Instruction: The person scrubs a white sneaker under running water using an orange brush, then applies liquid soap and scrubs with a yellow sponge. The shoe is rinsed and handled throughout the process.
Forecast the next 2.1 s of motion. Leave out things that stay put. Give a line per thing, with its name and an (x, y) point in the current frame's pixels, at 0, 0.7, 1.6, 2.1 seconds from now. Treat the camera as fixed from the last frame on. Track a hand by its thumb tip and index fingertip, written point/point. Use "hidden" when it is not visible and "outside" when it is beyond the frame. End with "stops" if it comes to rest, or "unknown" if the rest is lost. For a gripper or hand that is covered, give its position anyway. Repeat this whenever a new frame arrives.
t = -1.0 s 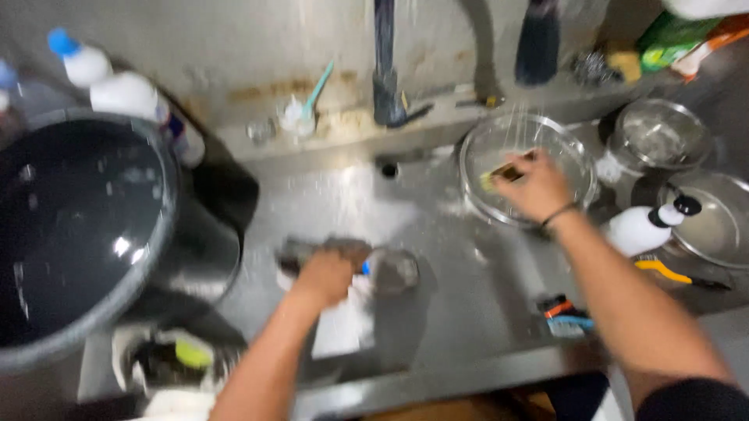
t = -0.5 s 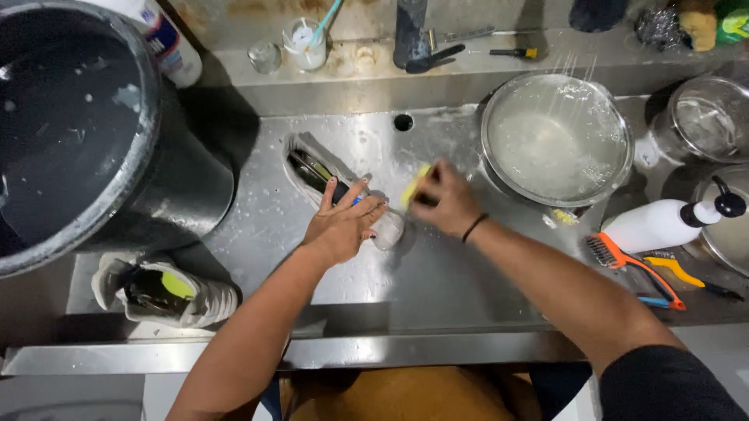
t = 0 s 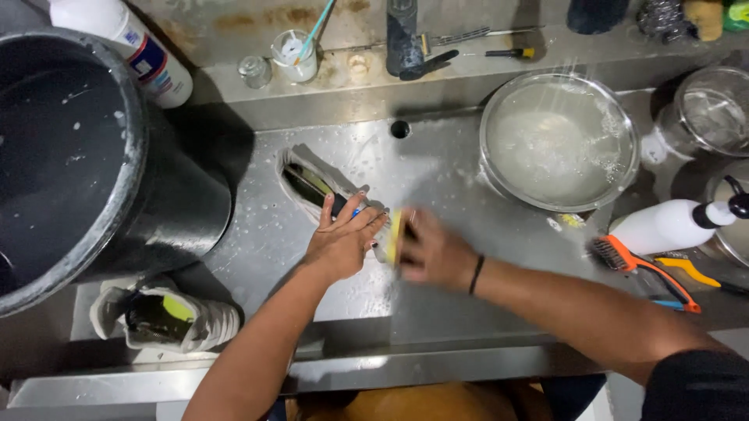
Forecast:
yellow-bristled scrub brush: (400, 237) (388, 270) (528, 145) (387, 199)
white sneaker with blue tag: (336, 207) (338, 204) (337, 207) (327, 190)
left hand: (373, 241)/(383, 217) (372, 230)/(378, 215) (356, 237)/(381, 217) (349, 228)/(370, 204)
right hand: (398, 264)/(391, 239) (397, 301)/(387, 277) (497, 170)/(522, 143) (387, 250)/(383, 228)

